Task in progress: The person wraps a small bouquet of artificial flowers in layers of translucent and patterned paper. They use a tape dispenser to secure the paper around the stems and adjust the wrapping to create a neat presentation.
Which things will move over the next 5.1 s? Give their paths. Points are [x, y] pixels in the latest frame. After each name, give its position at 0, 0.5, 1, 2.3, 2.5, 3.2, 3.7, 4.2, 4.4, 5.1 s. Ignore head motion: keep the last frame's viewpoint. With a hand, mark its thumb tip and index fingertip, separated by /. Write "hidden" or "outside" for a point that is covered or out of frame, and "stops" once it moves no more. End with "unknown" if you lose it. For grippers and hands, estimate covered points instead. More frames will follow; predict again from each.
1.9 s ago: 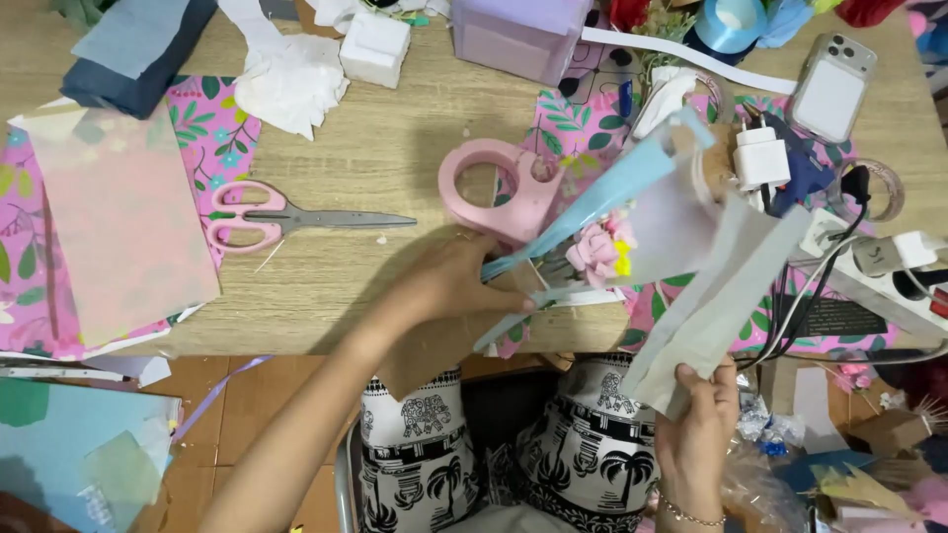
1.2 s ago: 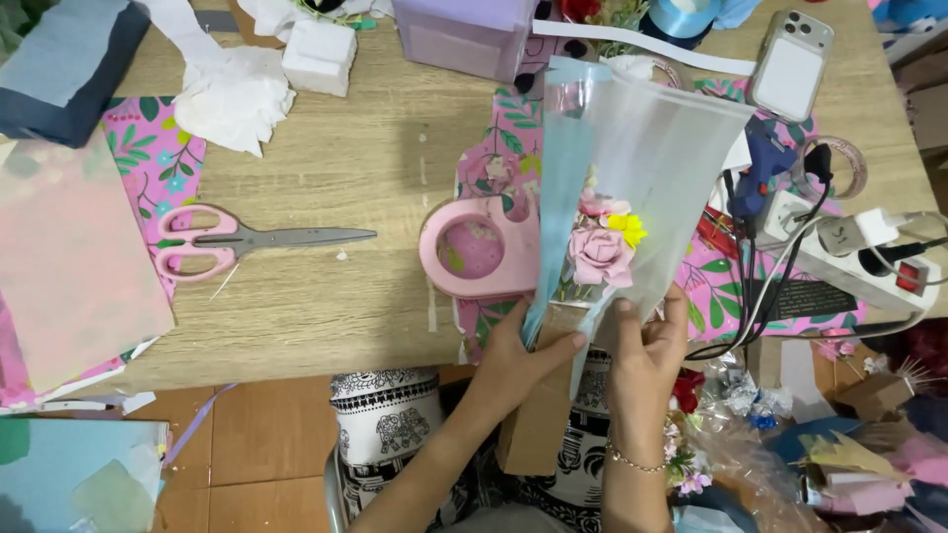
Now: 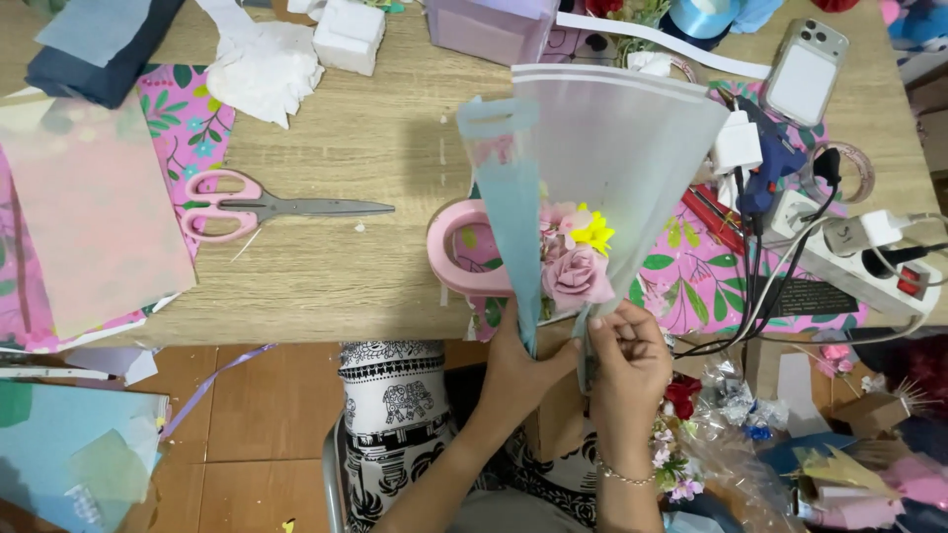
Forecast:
artificial flower bouquet with blue wrap and cardboard base: [567, 278] [520, 288] [468, 285] [397, 269] [428, 258] [547, 226] [535, 273] [594, 221] [616, 223] [586, 290]
grey-green translucent wrapping sheet: [652, 215] [619, 208] [575, 211] [487, 179] [526, 187] hidden hidden hidden hidden hidden
pink tape dispenser: [477, 247] [477, 247] [477, 247] [568, 290] [593, 324] [586, 335] [571, 224] [472, 148] [461, 137] [496, 178]
left hand: [578, 339]/[550, 282] [558, 350]/[537, 300] [526, 350]/[516, 291] [452, 330]/[417, 262] [456, 315]/[432, 268] [467, 253]/[473, 260] [489, 279]/[494, 258] [511, 285]/[488, 252] [524, 312]/[494, 268] [539, 357]/[519, 266]
right hand: [597, 320]/[607, 307] [559, 341]/[560, 339] [554, 358]/[529, 345] [586, 320]/[578, 293] [615, 353]/[604, 325] [616, 366]/[589, 328] [571, 239]/[560, 193] [453, 145]/[478, 142] [458, 140]/[469, 105] [440, 203]/[473, 152]

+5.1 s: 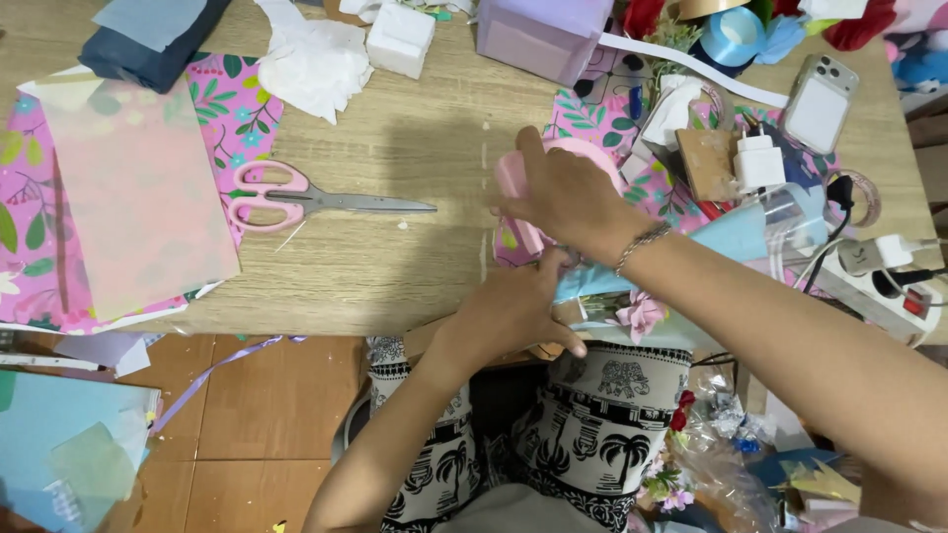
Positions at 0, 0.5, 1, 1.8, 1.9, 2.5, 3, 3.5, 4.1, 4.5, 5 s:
artificial flower bouquet with blue wrap and cardboard base: [630, 296] [609, 252] [606, 220] [582, 231] [582, 232] [548, 213] stops
grey-green translucent wrapping sheet: hidden [706, 263] [688, 209] [663, 231] [662, 232] [636, 191] stops
pink tape dispenser: [536, 185] [562, 193] [515, 173] stops
cream translucent wrapping sheet with gold edge: [136, 192] [136, 192] [136, 192] [136, 192] [136, 192] [136, 192] [152, 209] [108, 261] [562, 247] [435, 253] [414, 271]
left hand: [582, 359]/[561, 271] [568, 281]/[553, 238] [553, 258]/[538, 228] [556, 315]/[524, 238] [561, 309]/[522, 236] [306, 242]/[299, 218] [216, 280]/[199, 269] [171, 362]/[191, 346] [478, 365]/[441, 281] [489, 355]/[466, 319] [488, 359]/[489, 320]
right hand: [489, 206]/[522, 159] [567, 205]/[563, 151] [796, 194]/[796, 186] [756, 161]/[744, 221] [754, 161]/[750, 222] [702, 213]/[708, 194] [638, 249]/[640, 238] [538, 332]/[525, 327] [576, 383]/[569, 348] [516, 359]/[543, 291] [518, 365]/[503, 327]

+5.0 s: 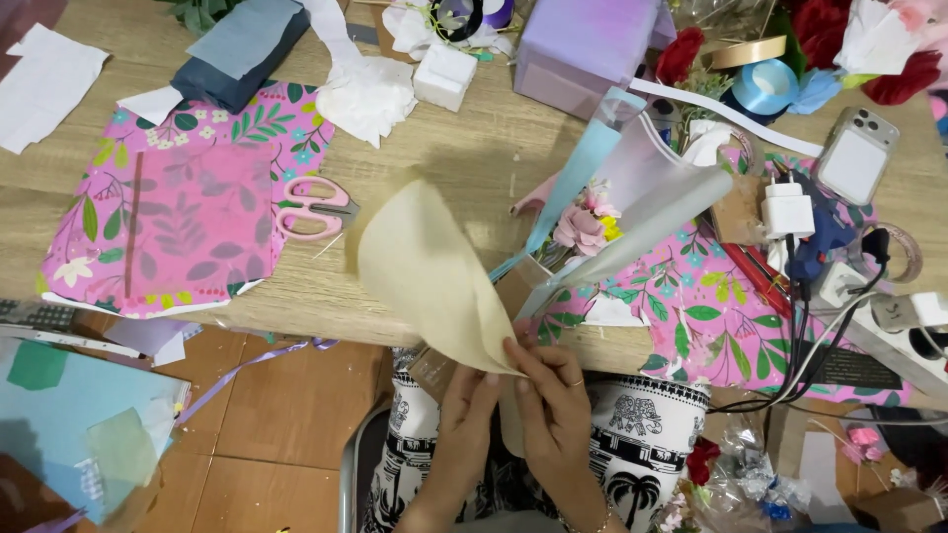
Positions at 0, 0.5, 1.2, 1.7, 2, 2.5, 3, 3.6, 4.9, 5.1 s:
artificial flower bouquet with blue wrap and cardboard base: [573, 234] [573, 234] [573, 234] [573, 234] [573, 234] [573, 234] [573, 234] [573, 234] [535, 255] [545, 261]
grey-green translucent wrapping sheet: [659, 225] [659, 225] [659, 225] [659, 225] [659, 225] [659, 225] [659, 225] [659, 225] [627, 221] [638, 228]
cream translucent wrapping sheet with gold edge: [432, 281] [429, 258] [482, 278] [503, 270] [512, 276] [540, 315] [593, 345] [510, 149] [544, 205] [511, 218]
left hand: [495, 372]/[501, 336] [497, 377]/[497, 334] [510, 367]/[516, 350] [477, 361]/[512, 340] [488, 361]/[523, 356] [500, 367]/[473, 397] [529, 405]/[525, 378] [458, 208]/[470, 208] [513, 314]/[511, 317] [513, 311]/[501, 302]
right hand: [524, 380]/[512, 342] [490, 395]/[475, 366] [527, 370]/[535, 338] [522, 366]/[525, 342] [504, 407]/[533, 332] [553, 371]/[552, 319] [567, 348]/[590, 314] [594, 296]/[609, 271] [545, 340]/[576, 348] [544, 347]/[569, 347]

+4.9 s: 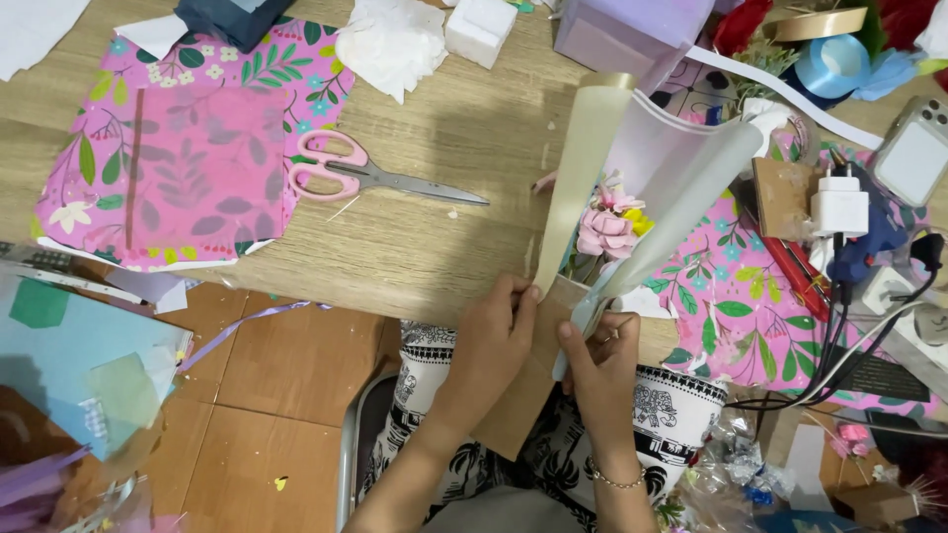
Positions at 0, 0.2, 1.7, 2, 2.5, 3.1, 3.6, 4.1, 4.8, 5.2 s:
artificial flower bouquet with blue wrap and cardboard base: [600, 240] [604, 247] [611, 268] [605, 282] [641, 336] [578, 272] [490, 186] [533, 206] [565, 175] [652, 200]
grey-green translucent wrapping sheet: [681, 204] [692, 213] [721, 239] [719, 278] [759, 366] [717, 264] [605, 106] [677, 150] [686, 137] [842, 170]
pink tape dispenser: [545, 184] [545, 184] [545, 184] [545, 184] [545, 184] [554, 242] [559, 276] [655, 302] stops
cream translucent wrapping sheet with gold edge: [579, 178] [541, 190] [521, 198] [538, 190] [631, 230] [557, 158] [458, 88] [524, 127] [518, 60] [612, 51]
left hand: [535, 294]/[531, 296] [536, 290]/[522, 279] [561, 323]/[547, 314] [538, 315]/[528, 313] [558, 338]/[561, 315] [514, 303]/[502, 294] [476, 247]/[478, 234] [495, 274]/[494, 248] [496, 227]/[479, 211] [545, 246]/[527, 218]
right hand: [567, 324]/[598, 334] [565, 331]/[590, 332] [559, 346]/[592, 353] [594, 408]/[580, 366] [683, 150]/[642, 95] [730, 140]/[722, 126] [546, 310]/[565, 293] [656, 324]/[664, 319] [674, 353]/[705, 360] [644, 357]/[631, 263]

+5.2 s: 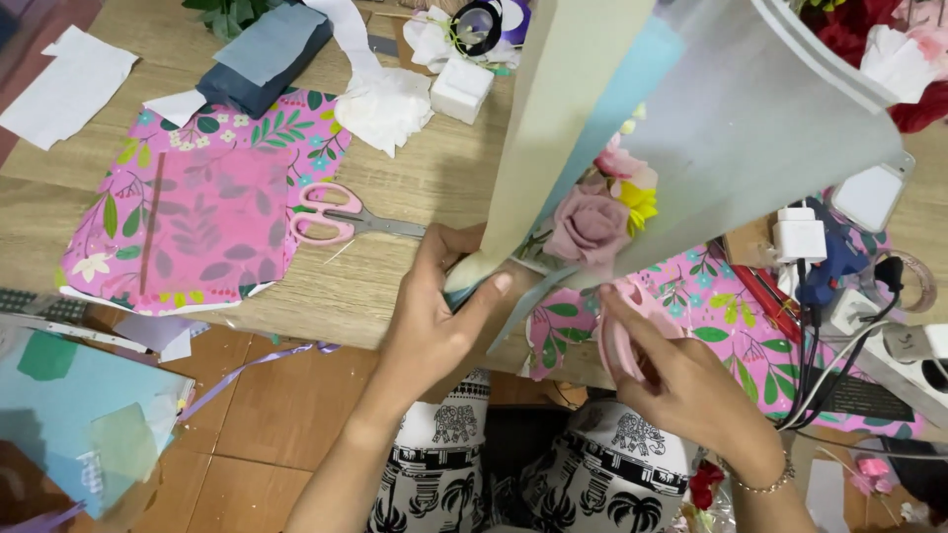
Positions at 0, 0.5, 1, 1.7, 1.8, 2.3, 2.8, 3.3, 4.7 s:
artificial flower bouquet with blue wrap and cardboard base: [581, 230] [523, 224] [456, 322] [489, 241] [486, 238] [491, 236] [460, 306] [485, 327] [495, 201]
grey-green translucent wrapping sheet: [726, 200] [661, 156] [545, 150] [590, 189] [587, 178] [608, 168] [484, 147] [553, 183] [608, 139]
pink tape dispenser: [634, 333] [639, 340] [656, 290] [640, 316] [640, 320] [640, 335] [729, 256] [793, 223] [672, 329]
cream translucent wrapping sheet with gold edge: [551, 111] [482, 129] [445, 137] [441, 157] [433, 152] [438, 143] hidden hidden [465, 123]
left hand: [508, 274]/[492, 251] [484, 290]/[464, 283] [453, 307]/[470, 277] [461, 301]/[450, 282] [458, 299]/[449, 280] [459, 295]/[453, 274] [437, 304]/[473, 275] [468, 329]/[498, 309] [478, 266]/[480, 234]
right hand: [622, 380]/[603, 291] [639, 346]/[626, 342] [657, 301]/[651, 306] [657, 338]/[639, 337] [662, 340]/[632, 315] [665, 350]/[635, 344] [676, 291]/[666, 279] [723, 263]/[712, 260] [661, 360]/[670, 320]

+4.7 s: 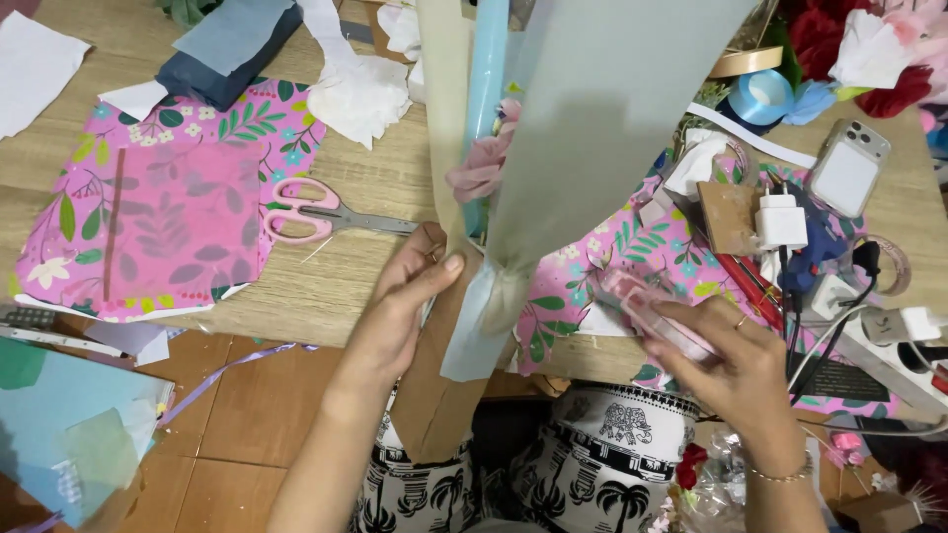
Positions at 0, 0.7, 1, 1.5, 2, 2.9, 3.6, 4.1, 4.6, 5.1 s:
artificial flower bouquet with blue wrap and cardboard base: [478, 192] [466, 207] [457, 200] [457, 209] [519, 218] [563, 259] [533, 245] [520, 229] [528, 249] [526, 264]
grey-green translucent wrapping sheet: [592, 126] [563, 126] [555, 128] [551, 147] [637, 185] [634, 236] hidden hidden hidden hidden
pink tape dispenser: [659, 318] [629, 318] [615, 301] [647, 304] [647, 304] [647, 304] [603, 307] [596, 361] [609, 289] [545, 210]
cream translucent wrapping sheet with gold edge: [444, 111] [459, 128] [442, 128] [422, 146] [477, 131] [627, 171] [609, 180] [597, 161] [608, 194] [558, 237]
left hand: [462, 260]/[464, 227] [457, 269]/[459, 247] [446, 262]/[450, 244] [442, 277]/[443, 261] [467, 267]/[450, 240] [506, 269]/[510, 257] [487, 259]/[506, 252] [482, 251]/[497, 238] [500, 268]/[511, 272] [508, 277]/[522, 270]
right hand: [648, 349]/[657, 309] [638, 290]/[647, 288] [586, 300]/[574, 283] [547, 286]/[541, 275] [550, 312]/[541, 297] [533, 311]/[531, 292] [564, 367]/[552, 311] [618, 469]/[599, 340] [613, 329]/[613, 259] [552, 221]/[527, 159]

